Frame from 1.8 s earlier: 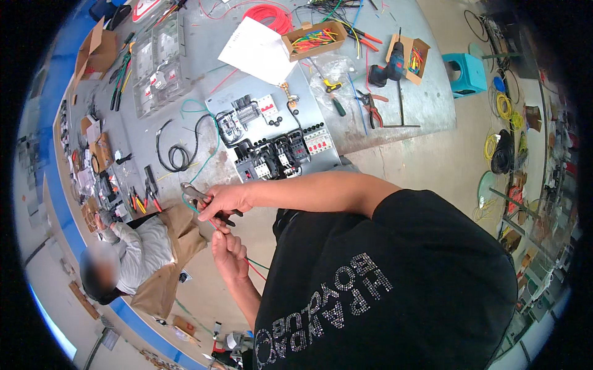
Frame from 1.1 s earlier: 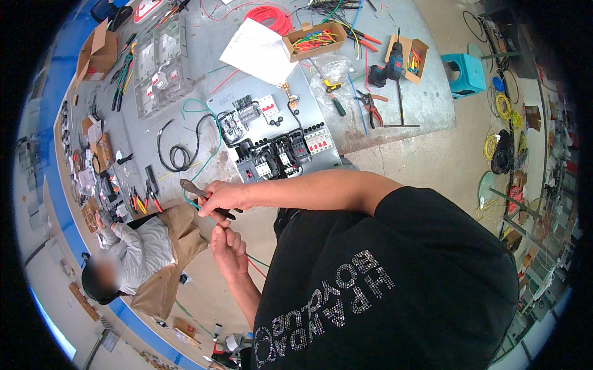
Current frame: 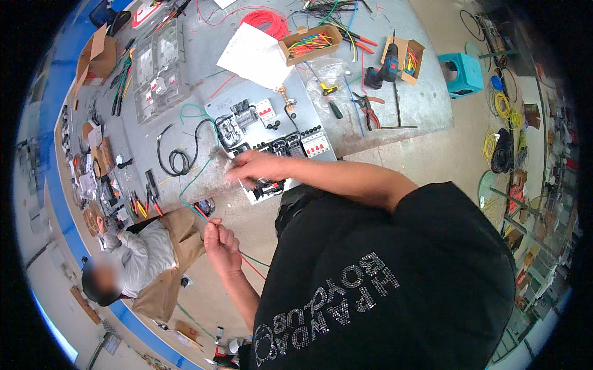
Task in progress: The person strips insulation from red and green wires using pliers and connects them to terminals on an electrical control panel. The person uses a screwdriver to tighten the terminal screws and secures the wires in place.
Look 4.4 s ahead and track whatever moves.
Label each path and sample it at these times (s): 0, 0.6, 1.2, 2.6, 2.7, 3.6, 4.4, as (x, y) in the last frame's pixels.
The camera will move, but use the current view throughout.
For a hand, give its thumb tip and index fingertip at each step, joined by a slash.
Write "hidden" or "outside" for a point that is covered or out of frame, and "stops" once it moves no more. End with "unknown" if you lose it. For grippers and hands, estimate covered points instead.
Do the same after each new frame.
black-handled pliers: (230, 166) (377, 152) (366, 138) (326, 137) (326, 136) (324, 138) (321, 139)
short red wire: (237, 252) (227, 244) (227, 245) (194, 246) stops
short green wire: (238, 251) (226, 240) (226, 242) (194, 245) stops
left hand: (209, 225)/(218, 222) (192, 214)/(201, 208) (189, 216)/(197, 210) (170, 219)/(178, 215) stops
right hand: (228, 176)/(241, 182) (368, 153)/(371, 157) (357, 146)/(364, 148) (318, 147)/(324, 134) (318, 146)/(326, 134) (313, 147)/(325, 135) (311, 152)/(326, 136)

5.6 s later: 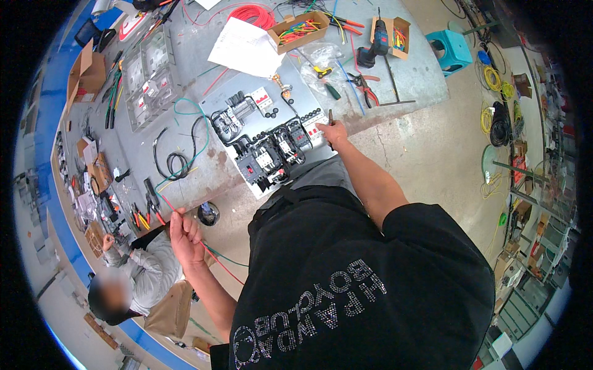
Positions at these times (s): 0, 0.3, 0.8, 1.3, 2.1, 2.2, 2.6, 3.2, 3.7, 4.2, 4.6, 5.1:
black-handled pliers: (331, 125) (331, 125) (329, 124) (329, 124) (344, 132) (342, 129) (351, 120) (312, 116) (250, 170) (259, 183) (257, 172) (293, 166)
short red wire: (202, 243) (203, 243) (203, 243) (201, 239) (201, 229) (202, 230) (201, 223) (217, 187) (224, 181) (213, 180) (202, 208) (203, 208)
short green wire: (203, 242) (204, 242) (204, 242) (202, 238) (203, 229) (204, 230) (200, 214) (212, 178) (214, 179) (208, 179) (200, 204) (202, 204)
long looped green wire: (204, 117) (204, 117) (204, 117) (205, 116) (202, 116) (201, 114) (200, 111) (197, 109) (203, 105) (195, 106) (191, 113) (197, 109)
left hand: (174, 215)/(182, 210) (174, 214)/(183, 209) (174, 214)/(183, 209) (174, 210)/(183, 206) (173, 199)/(182, 195) (170, 199)/(179, 193) (148, 179)/(157, 172) (150, 151)/(158, 145) (149, 155)/(157, 146) (147, 146)/(157, 136) (141, 166)/(149, 157) (153, 162)/(161, 156)
right hand: (317, 125)/(328, 126) (315, 127)/(327, 126) (310, 129)/(328, 124) (311, 132)/(329, 122) (334, 135)/(338, 134) (333, 132)/(337, 132) (342, 123)/(344, 124) (307, 134)/(312, 132) (257, 195)/(259, 178) (263, 201)/(264, 193) (262, 190)/(256, 190) (300, 184)/(287, 182)

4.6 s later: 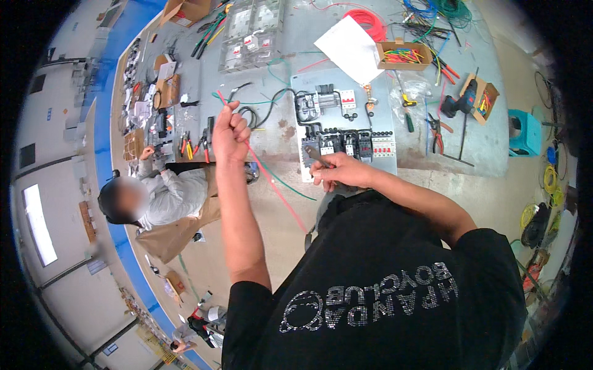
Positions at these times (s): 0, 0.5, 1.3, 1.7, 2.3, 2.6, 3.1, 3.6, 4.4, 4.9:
black-handled pliers: (321, 161) (352, 171) (346, 157) (287, 130) (246, 146) (244, 143) (244, 143) (245, 144) stops
short red wire: (260, 166) (261, 168) (259, 172) (244, 189) (229, 203) stops
short green wire: (260, 163) (261, 164) (258, 165) (244, 184) (230, 195) stops
left hand: (225, 107)/(235, 104) (236, 110)/(245, 108) (243, 119)/(254, 119) (238, 149)/(249, 147) (228, 166)/(240, 164) (227, 164)/(238, 162) (225, 163)/(237, 160) (225, 164)/(236, 162) stops
right hand: (318, 177)/(313, 174) (350, 187)/(340, 180) (344, 169)/(339, 163) (285, 143)/(290, 135) (248, 155)/(247, 146) (248, 151)/(243, 143) (247, 150)/(242, 142) (248, 151)/(242, 142) (252, 156)/(254, 146) (250, 155)/(254, 146)

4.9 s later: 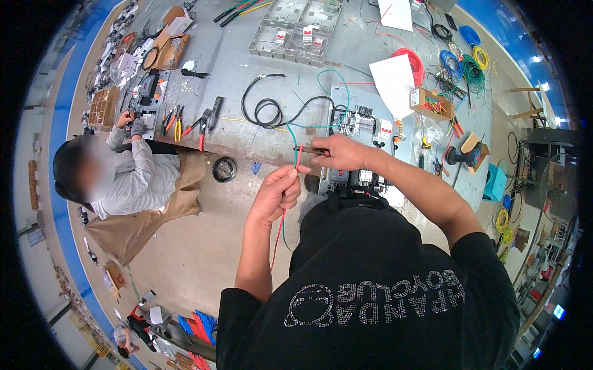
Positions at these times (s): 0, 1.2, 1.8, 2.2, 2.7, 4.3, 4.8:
black-handled pliers: (316, 151) (314, 154) (317, 155) (324, 158) (365, 182) (434, 148) (468, 169)
short red wire: (283, 213) (283, 212) (288, 213) (295, 215) (314, 214) (405, 184) (424, 175)
short green wire: (284, 205) (285, 207) (290, 208) (297, 207) (314, 212) (360, 193) (296, 181)
left hand: (293, 170)/(307, 171) (292, 173)/(305, 174) (297, 175)/(310, 175) (305, 175)/(317, 176) (319, 175)/(329, 177) (365, 160)/(364, 151) (282, 107)/(288, 108)
right hand: (317, 162)/(319, 153) (316, 165)/(320, 157) (317, 163)/(318, 155) (322, 166)/(312, 154) (357, 190)/(353, 186) (422, 153)/(419, 155) (465, 164)/(462, 163)

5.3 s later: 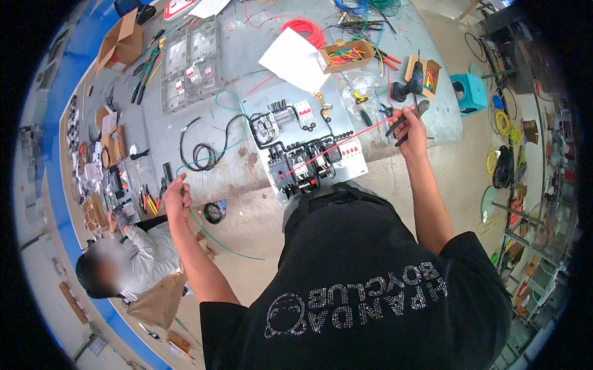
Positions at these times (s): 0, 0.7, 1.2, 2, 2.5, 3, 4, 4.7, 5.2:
black-handled pliers: (410, 118) (390, 120) (376, 112) (261, 131) (254, 130) (340, 109) (341, 133) (307, 125) (302, 123)
short red wire: (345, 142) (334, 153) (323, 159) (263, 184) (255, 187) (300, 170) (327, 195) (301, 191) (294, 177)
short green wire: (208, 233) (229, 225) (223, 207) (224, 173) (242, 168) (307, 148) (325, 186) (290, 178) (287, 169)
left hand: (180, 180)/(185, 176) (215, 204)/(219, 198) (220, 190)/(224, 185) (217, 158)/(225, 153) (221, 116)/(233, 108) (294, 184)/(304, 185) (325, 222)/(332, 222) (297, 223)/(303, 222) (292, 211)/(296, 210)
right hand: (405, 109)/(403, 111) (384, 111)/(382, 113) (367, 109)/(366, 110) (249, 151)/(249, 151) (241, 154)/(247, 153) (324, 108)/(326, 111) (330, 140)/(332, 140) (298, 131)/(300, 130) (292, 130)/(295, 129)

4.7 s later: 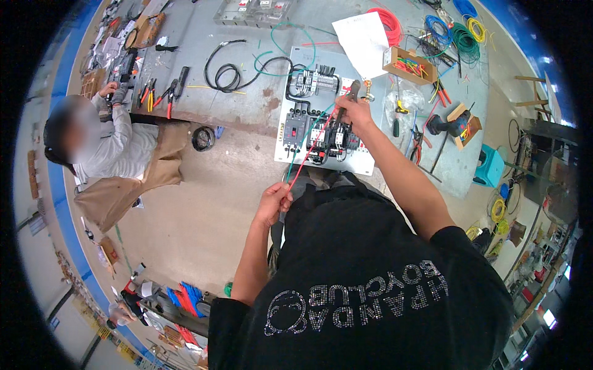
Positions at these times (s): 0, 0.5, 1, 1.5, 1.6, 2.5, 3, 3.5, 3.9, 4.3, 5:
black-handled pliers: (349, 100) (340, 96) (344, 95) (347, 94) (346, 93) (344, 95) (393, 133) (410, 152) (409, 148) (406, 147) (402, 141)
short red wire: (308, 155) (305, 141) (308, 140) (309, 138) (310, 136) (303, 126) (304, 124) (302, 127) stops
short green wire: (305, 138) (303, 130) (306, 129) (307, 123) (308, 123) (305, 120) (313, 118) (309, 124) (306, 123) (306, 123) (310, 119)
left hand: (286, 185)/(292, 187) (285, 172)/(288, 172) (287, 169)/(290, 169) (288, 170)/(290, 169) (289, 170)/(291, 169) (289, 165)/(290, 167) (290, 164)/(291, 168) (288, 170)/(289, 173) stops
right hand: (337, 100)/(339, 101) (329, 97)/(333, 98) (333, 97)/(337, 98) (336, 94)/(341, 95) (335, 93)/(339, 95) (334, 97)/(337, 98) (385, 130)/(386, 131) (404, 151)/(405, 154) (402, 149)/(409, 149) (399, 150)/(409, 147) (376, 134)/(376, 137)

